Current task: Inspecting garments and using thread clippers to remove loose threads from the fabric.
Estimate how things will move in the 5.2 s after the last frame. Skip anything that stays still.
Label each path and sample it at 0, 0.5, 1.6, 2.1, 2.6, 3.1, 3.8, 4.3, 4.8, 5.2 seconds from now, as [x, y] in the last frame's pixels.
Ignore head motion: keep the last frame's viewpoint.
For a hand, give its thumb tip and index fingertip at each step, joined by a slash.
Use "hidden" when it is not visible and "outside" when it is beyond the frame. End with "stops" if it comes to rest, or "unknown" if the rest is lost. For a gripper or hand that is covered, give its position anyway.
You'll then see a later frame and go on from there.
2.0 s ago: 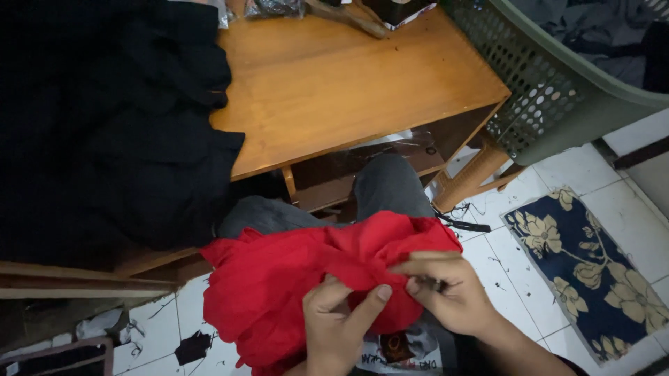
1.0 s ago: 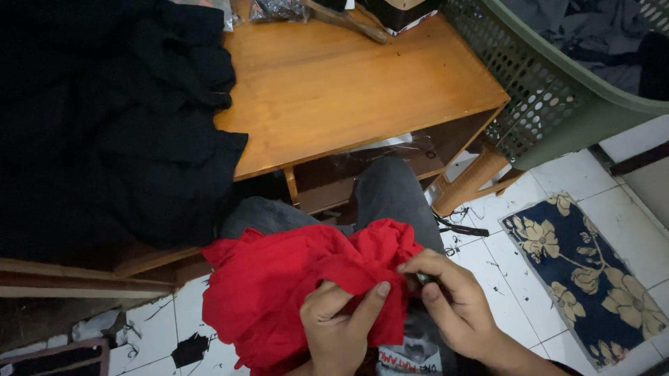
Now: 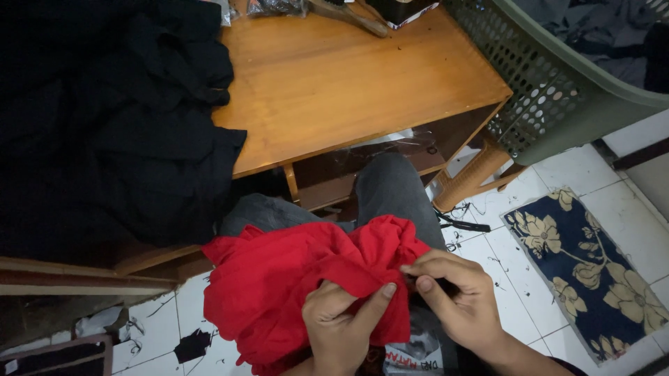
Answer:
black thread clippers: [439, 283] [439, 284] [441, 282] [441, 279] [494, 257] [450, 279] [445, 280] [447, 274] [487, 247] [448, 284]
left hand: [390, 285]/[387, 285] [391, 283]/[388, 284] [394, 284]/[390, 282] [397, 285]/[395, 283] [396, 283]/[391, 291] [392, 284]/[390, 282] [395, 284]/[391, 285] [396, 284]/[391, 285] [388, 276]/[382, 294] [387, 276]/[381, 299]
right hand: [417, 277]/[404, 270] [412, 278]/[404, 278] [414, 277]/[406, 274] [403, 281]/[404, 270] [470, 246]/[460, 274] [424, 274]/[425, 283] [415, 273]/[419, 284] [465, 286]/[421, 253] [470, 240]/[459, 255] [398, 296]/[409, 274]

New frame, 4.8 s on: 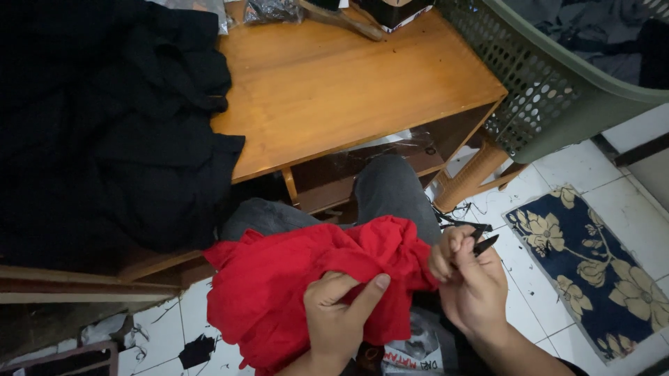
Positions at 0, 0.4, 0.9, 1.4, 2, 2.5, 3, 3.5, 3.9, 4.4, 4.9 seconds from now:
red garment: [303, 279] [304, 279] [302, 279] [303, 279] [302, 279] [303, 279] [286, 282] [287, 282] [297, 283] stops
black thread clippers: [481, 245] [444, 283] [440, 273] [432, 284] [441, 280] [445, 275] [428, 274] [429, 271] [434, 266] [432, 263] [428, 278]
left hand: [384, 276]/[378, 294] [383, 276]/[378, 299] [381, 272]/[386, 278] [379, 271]/[383, 280] [388, 282]/[387, 282] [387, 279]/[392, 278] [351, 252]/[358, 243] [352, 250]/[354, 235] [393, 270]/[353, 226] [382, 271]/[350, 232] [378, 263]/[361, 270]
right hand: [464, 239]/[453, 254] [395, 296]/[405, 274] [406, 271]/[401, 284] [398, 282]/[392, 279] [405, 282]/[404, 274] [409, 273]/[407, 278] [398, 267]/[389, 253] [404, 262]/[402, 263] [406, 262]/[403, 263] [403, 259]/[403, 261] [393, 276]/[404, 284]

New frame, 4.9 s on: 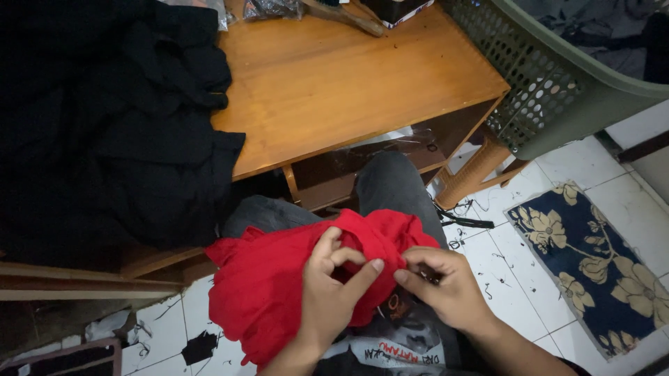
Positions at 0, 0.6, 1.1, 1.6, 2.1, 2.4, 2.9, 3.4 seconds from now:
red garment: [293, 278] [292, 272] [299, 270] [296, 272] [329, 261] [336, 270] [337, 274] [306, 260]
black thread clippers: [430, 275] [456, 247] [452, 245] [435, 269] [566, 219] [486, 166] [462, 249] [413, 267]
left hand: [378, 260]/[362, 267] [388, 309]/[377, 265] [374, 268]/[371, 284] [375, 282]/[381, 266] [363, 347]/[324, 326] [342, 286]/[352, 293] [336, 264]/[350, 254] [365, 285]/[351, 300]
right hand: [394, 273]/[405, 280] [423, 244]/[423, 244] [421, 240]/[429, 250] [403, 303]/[407, 233] [502, 224]/[526, 215] [456, 166]/[456, 162] [424, 240]/[423, 239] [373, 263]/[368, 262]

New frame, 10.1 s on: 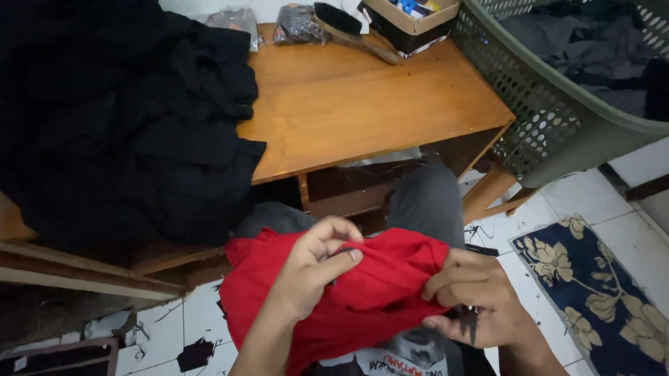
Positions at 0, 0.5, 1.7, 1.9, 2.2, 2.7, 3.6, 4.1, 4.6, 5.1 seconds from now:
red garment: [340, 296] [339, 289] [342, 291] [341, 290] [344, 283] [319, 285] [316, 284] [313, 285] [304, 284] [306, 284]
black thread clippers: [468, 322] [470, 305] [490, 286] [487, 285] [482, 288] [482, 287] [482, 283] [477, 287] [476, 280] [485, 281]
left hand: [359, 252]/[355, 248] [345, 233]/[343, 223] [338, 252]/[340, 238] [333, 250]/[342, 250] [391, 301]/[386, 263] [425, 295]/[423, 285] [412, 296]/[414, 294] [392, 288]/[400, 298] [387, 275]/[385, 284] [376, 288]/[378, 297]
right hand: [423, 318]/[437, 312] [427, 295]/[416, 288] [468, 268]/[455, 277] [464, 267]/[453, 277] [459, 268]/[448, 280] [459, 268]/[449, 281] [460, 267]/[449, 278] [452, 268]/[441, 281] [452, 265]/[442, 277] [463, 263]/[451, 272]

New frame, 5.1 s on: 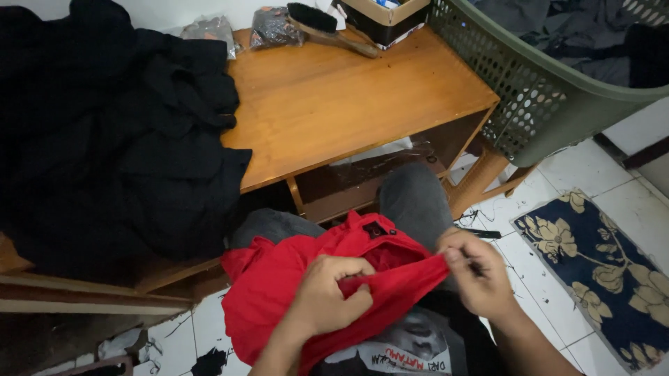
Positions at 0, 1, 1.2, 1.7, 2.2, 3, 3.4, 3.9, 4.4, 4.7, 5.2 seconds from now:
red garment: [296, 287] [336, 265] [337, 268] [325, 270] [323, 269] [332, 287] [339, 290] [326, 298] [333, 293] [328, 293] [325, 291]
black thread clippers: [474, 267] [485, 204] [475, 205] [397, 259] [492, 223] [410, 250] [424, 239] [459, 272] [499, 310] [504, 305] [493, 283]
left hand: [366, 285]/[369, 293] [274, 213]/[283, 207] [283, 211]/[293, 205] [290, 211]/[304, 210] [277, 212]/[290, 211] [347, 261]/[352, 248] [345, 263]/[354, 273] [359, 271]/[356, 243] [307, 289]/[300, 283] [298, 288]/[292, 286] [291, 274]/[282, 271]
right hand: [450, 251]/[440, 261] [460, 187]/[450, 194] [449, 188]/[445, 185] [366, 258]/[365, 243] [464, 208]/[461, 211] [375, 250]/[372, 246] [401, 239]/[396, 253] [421, 301]/[398, 290] [463, 275]/[455, 268] [466, 271]/[462, 264] [460, 262]/[452, 252]

